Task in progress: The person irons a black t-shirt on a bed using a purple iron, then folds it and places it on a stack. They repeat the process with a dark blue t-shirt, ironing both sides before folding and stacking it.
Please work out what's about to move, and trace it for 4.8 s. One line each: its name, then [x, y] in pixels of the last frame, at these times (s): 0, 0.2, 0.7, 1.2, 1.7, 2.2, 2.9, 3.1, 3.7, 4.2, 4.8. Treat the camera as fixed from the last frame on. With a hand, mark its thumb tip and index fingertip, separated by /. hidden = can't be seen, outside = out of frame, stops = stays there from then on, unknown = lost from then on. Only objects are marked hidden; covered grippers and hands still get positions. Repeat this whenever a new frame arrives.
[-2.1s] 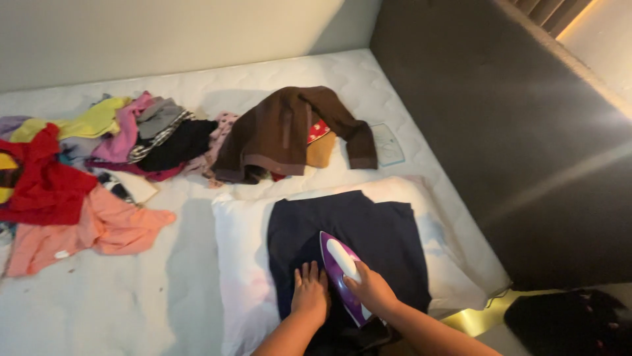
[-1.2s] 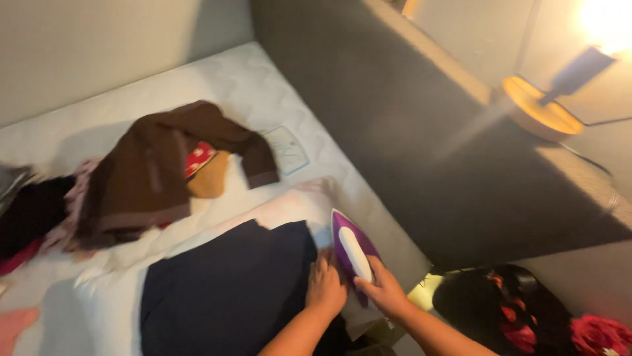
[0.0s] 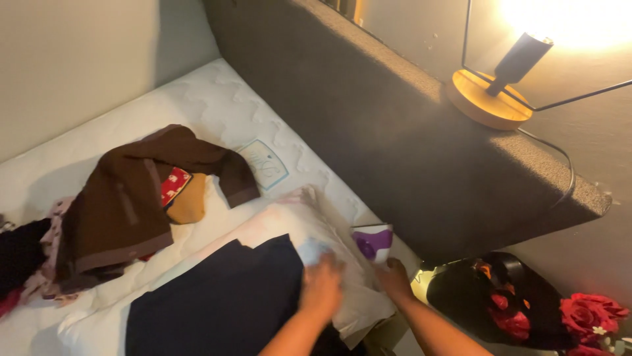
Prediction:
dark blue t-shirt: [217, 302] [234, 310] [219, 338] outside [202, 349] [154, 330] [100, 240] [143, 284] [202, 305] [220, 315] [209, 299]
left hand: [337, 289]/[340, 262] [287, 276]/[275, 249] [251, 306]/[246, 301] [195, 350]/[189, 337] outside/[50, 346] outside outside outside outside/[250, 329] outside/[254, 355] [226, 327]/[224, 314]
right hand: [374, 267]/[378, 262] [358, 289]/[360, 278] [312, 335]/[314, 315] [242, 352]/[244, 327] [309, 225]/[290, 209] [336, 184]/[331, 173] [290, 142]/[274, 123] [308, 265]/[285, 249] [315, 315]/[300, 305] [339, 313]/[329, 310] [319, 261]/[319, 244]

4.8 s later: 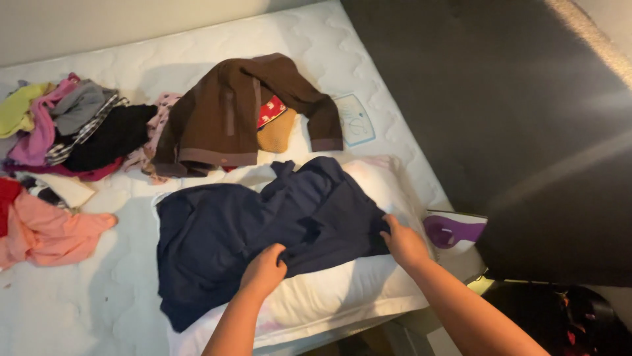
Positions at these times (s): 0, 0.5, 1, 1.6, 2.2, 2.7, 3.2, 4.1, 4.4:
dark blue t-shirt: [272, 229] [288, 221] [297, 229] [290, 224] [293, 230] [291, 227] [285, 220] stops
left hand: [281, 259]/[281, 248] [209, 245]/[193, 236] [235, 206]/[231, 195] [208, 240]/[183, 234] [202, 291]/[207, 274] [198, 257]/[202, 248] [227, 287]/[225, 275] [219, 296]/[224, 289] [233, 287]/[232, 265]
right hand: [381, 233]/[385, 218] [280, 279]/[277, 265] [264, 271]/[260, 252] [262, 268]/[255, 251] [285, 287]/[267, 278] [287, 255]/[287, 240] [274, 271]/[261, 260] [257, 269]/[260, 263] [255, 282]/[253, 273]

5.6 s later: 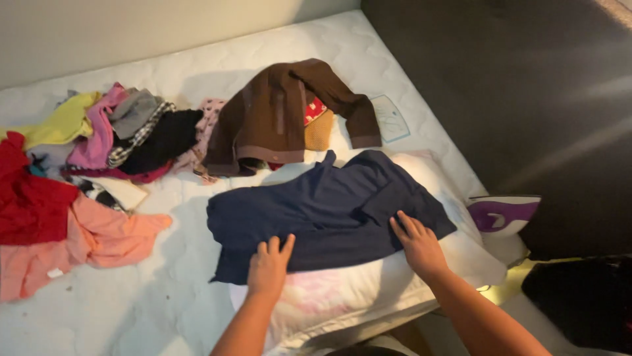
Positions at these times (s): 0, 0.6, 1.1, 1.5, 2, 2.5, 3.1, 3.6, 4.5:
dark blue t-shirt: [326, 218] [326, 237] [331, 241] [333, 242] [343, 245] [325, 254] [336, 259] [336, 255] [341, 253]
left hand: [279, 259]/[290, 236] [295, 317]/[276, 278] [302, 284]/[290, 260] [312, 221]/[295, 204] [315, 208]/[308, 208] [344, 268]/[345, 262] [316, 273]/[317, 270] [277, 261]/[277, 246] [234, 302]/[234, 296]
right hand: [406, 243]/[391, 221] [391, 249]/[386, 243] [368, 262]/[358, 248] [372, 193]/[374, 178] [387, 182]/[384, 183] [431, 235]/[428, 232] [363, 276]/[360, 272] [363, 272]/[358, 263] [337, 268]/[331, 257]

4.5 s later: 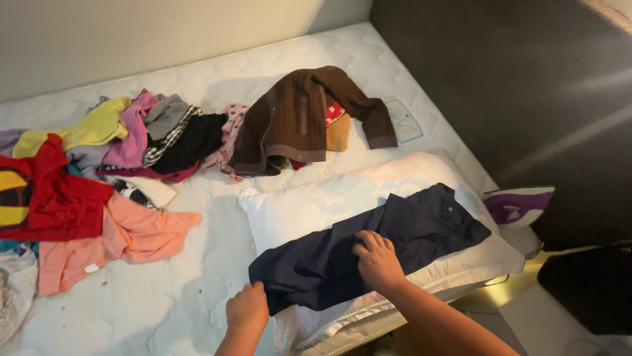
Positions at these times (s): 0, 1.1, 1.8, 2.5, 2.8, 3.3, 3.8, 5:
dark blue t-shirt: [363, 249] [386, 238] [389, 236] [407, 236] [400, 239] [420, 252] [467, 322] outside
left hand: [259, 297]/[258, 291] [337, 261]/[331, 244] [339, 264]/[329, 250] [387, 223]/[382, 203] [381, 224]/[367, 211] [394, 244]/[395, 251] [449, 296]/[448, 294] outside
right hand: [362, 263]/[356, 252] [383, 234]/[372, 231] [358, 283]/[359, 238] [437, 240]/[431, 237] [427, 254]/[422, 257] [448, 247]/[433, 246] [502, 324]/[476, 313] outside

